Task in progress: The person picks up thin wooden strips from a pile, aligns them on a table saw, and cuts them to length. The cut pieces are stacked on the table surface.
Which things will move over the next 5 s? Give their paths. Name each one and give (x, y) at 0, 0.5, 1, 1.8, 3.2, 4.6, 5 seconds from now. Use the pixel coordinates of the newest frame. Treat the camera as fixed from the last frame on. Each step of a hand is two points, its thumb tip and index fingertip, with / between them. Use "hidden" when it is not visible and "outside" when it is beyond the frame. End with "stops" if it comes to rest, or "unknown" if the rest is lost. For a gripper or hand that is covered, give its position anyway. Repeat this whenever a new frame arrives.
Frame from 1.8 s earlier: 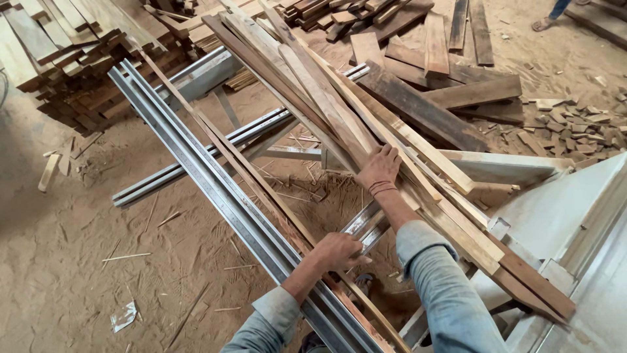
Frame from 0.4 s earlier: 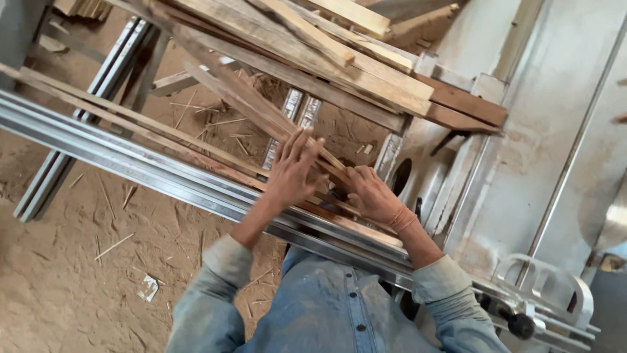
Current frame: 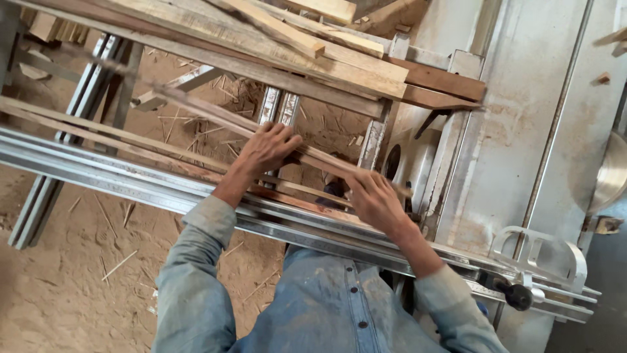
bundle of thin wooden strips: (250, 129) (271, 124) (251, 154) (254, 160) (257, 140) (252, 135) (244, 135)
pair of long thin wooden strips: (152, 152) (158, 148) (191, 123) (208, 127) (214, 122) hidden hidden
left hand: (294, 155)/(295, 139) (292, 139)/(288, 114) (301, 171)/(312, 160) (318, 190)/(330, 145) (322, 174)/(328, 125) (327, 173)/(347, 128) (337, 171)/(344, 130)
right hand: (348, 193)/(348, 178) (372, 215)/(375, 204) (390, 166)/(392, 166) (433, 145)/(431, 144) (414, 175)/(436, 165) (415, 169)/(436, 158) (424, 173)/(441, 162)

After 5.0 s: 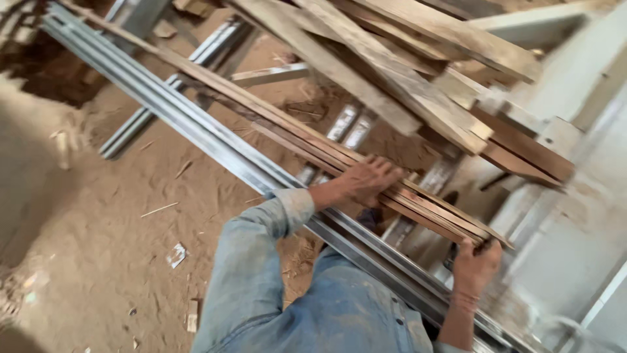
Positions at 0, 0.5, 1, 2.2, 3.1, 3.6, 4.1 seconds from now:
bundle of thin wooden strips: (309, 145) (320, 154) stops
pale wooden strip: (338, 147) (312, 131) (328, 131) (328, 136) (318, 132) (308, 113) (295, 85)
left hand: (381, 206)/(402, 171) (385, 216)/(406, 173) (385, 172)/(400, 156) (393, 179)/(386, 160) (385, 164)/(381, 159) unknown
right hand: (468, 240)/(489, 235) (496, 239)/(495, 229) (527, 239)/(525, 228) (493, 234)/(519, 236) (499, 247)/(540, 255) (475, 233)/(528, 221) (483, 218)/(497, 203)

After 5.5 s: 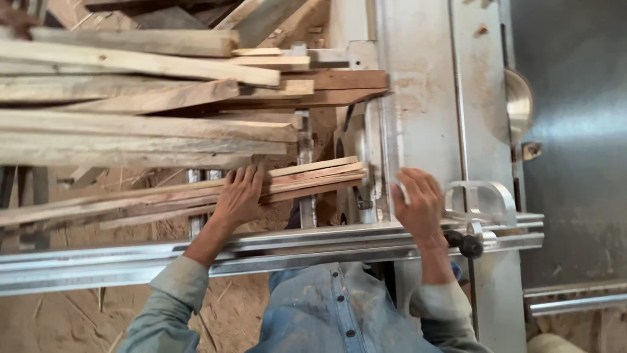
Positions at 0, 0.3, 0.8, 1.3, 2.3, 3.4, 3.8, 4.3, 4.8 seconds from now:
bundle of thin wooden strips: (191, 196) (197, 197) (337, 197) (413, 196) (409, 121) (392, 100) (345, 160) (354, 198) (356, 178)
curved metal flip stop: (480, 203) (481, 201) (493, 239) (494, 230) (482, 119) (472, 107) (487, 187) (487, 233) (473, 203)
sliding saw table with aluminium fence: (446, 113) (446, 113) (446, 113) (563, 104) (494, 15) (448, 20) (446, 66) (435, 87) (435, 87)
left hand: (270, 206)/(259, 164) (283, 203)/(272, 170) (413, 213)/(406, 182) (502, 207)/(486, 187) (473, 115)/(475, 107) (461, 98)/(456, 81) (393, 154)/(386, 142) (383, 213)/(385, 192) (365, 202)/(372, 174)
right hand: (395, 180)/(401, 172) (506, 194)/(529, 188) (544, 295)/(547, 278) (571, 270)/(570, 256) (557, 82)/(559, 80) (538, 67)/(538, 66) (550, 186)/(552, 182) (556, 267)/(560, 259) (459, 212)/(457, 178)

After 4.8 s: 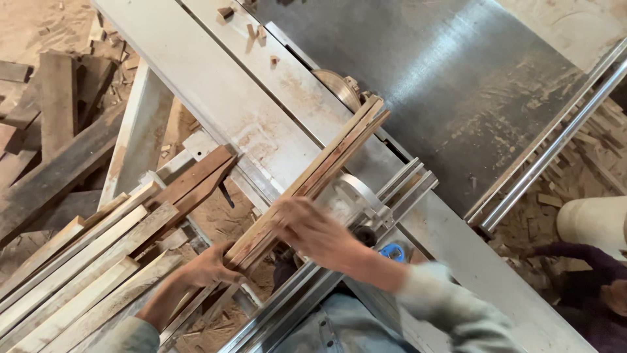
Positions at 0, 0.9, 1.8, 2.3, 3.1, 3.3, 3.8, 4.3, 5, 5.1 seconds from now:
bundle of thin wooden strips: (235, 260) (196, 291) (368, 179) (495, 109) (500, 66) (482, 67) (464, 65) (462, 69) (456, 67) (452, 67)
left hand: (244, 281)/(246, 246) (193, 335)/(186, 303) (294, 328)/(244, 284) (370, 262)/(337, 206) (457, 122)/(431, 121) (437, 119)/(418, 118) (408, 125)/(399, 118) (402, 136)/(388, 134) (373, 153)/(369, 145) (372, 154)/(365, 145)
right hand: (308, 237)/(272, 222) (217, 272)/(209, 267) (444, 245)/(403, 142) (507, 125)/(461, 108) (525, 65)/(493, 45) (510, 61)/(484, 45) (464, 68)/(462, 66) (440, 70)/(478, 73) (448, 67)/(484, 48) (444, 71)/(481, 52)

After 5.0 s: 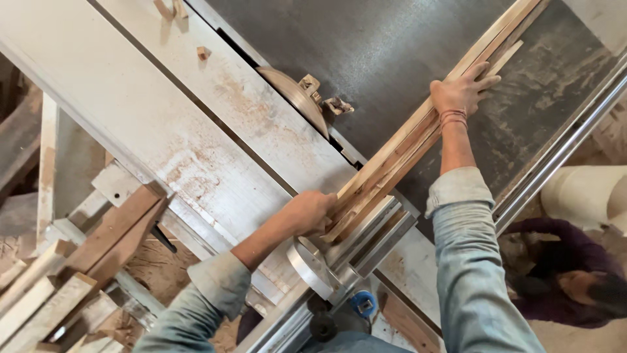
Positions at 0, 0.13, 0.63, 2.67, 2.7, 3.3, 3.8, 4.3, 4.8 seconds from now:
bundle of thin wooden strips: (451, 98) (444, 98) (426, 117) (443, 92) (443, 90) (436, 100) (436, 103) (439, 97) (440, 114)
left hand: (330, 224)/(327, 209) (328, 231)/(320, 212) (329, 231)/(318, 216) (327, 228)/(315, 218) (327, 229)/(315, 218) (337, 242)/(317, 223) (341, 242)/(319, 221) (335, 242)/(315, 223) (333, 252)/(314, 231)
right hand: (439, 84)/(495, 58) (435, 89)/(490, 65) (436, 84)/(477, 71) unknown

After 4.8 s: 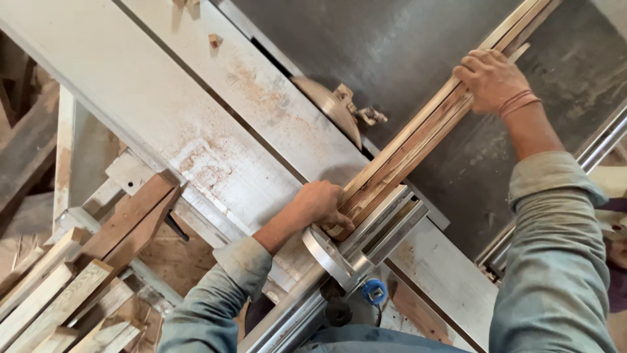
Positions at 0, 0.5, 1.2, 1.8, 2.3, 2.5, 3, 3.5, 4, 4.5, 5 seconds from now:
bundle of thin wooden strips: (465, 90) (475, 89) (516, 21) (528, 57) (448, 22) (470, 24) (582, 95) (542, 107) stops
sliding saw table with aluminium fence: (240, 132) (239, 131) (236, 128) (234, 122) (234, 122) (234, 122) (234, 122) (234, 122) (234, 122) (230, 141) (232, 140)
bunch of short wooden pieces: hidden hidden (371, 191) (366, 191) (363, 187) (363, 188) (368, 193) (364, 193) (353, 186) (348, 202) (352, 209)
small wooden offcut block: hidden hidden (271, 91) (271, 91) (271, 91) (271, 91) (271, 91) (271, 91) (252, 90) hidden hidden
left hand: (351, 231)/(331, 211) (352, 234)/(332, 218) (354, 232)/(337, 215) (350, 231)/(337, 215) (348, 229)/(331, 210) (347, 230)/(330, 212) (350, 234)/(333, 216) (347, 234)/(337, 218) (335, 229)/(325, 206) (333, 239)/(323, 220) (337, 247)/(320, 221)
right hand: (468, 90)/(453, 69) (469, 94)/(455, 77) (449, 56)/(452, 24) (474, 91)/(466, 65) (390, 54)/(393, 28) (415, 52)/(417, 23) (536, 119)/(530, 93) (520, 80)/(522, 39) (243, 107)/(222, 83) unknown

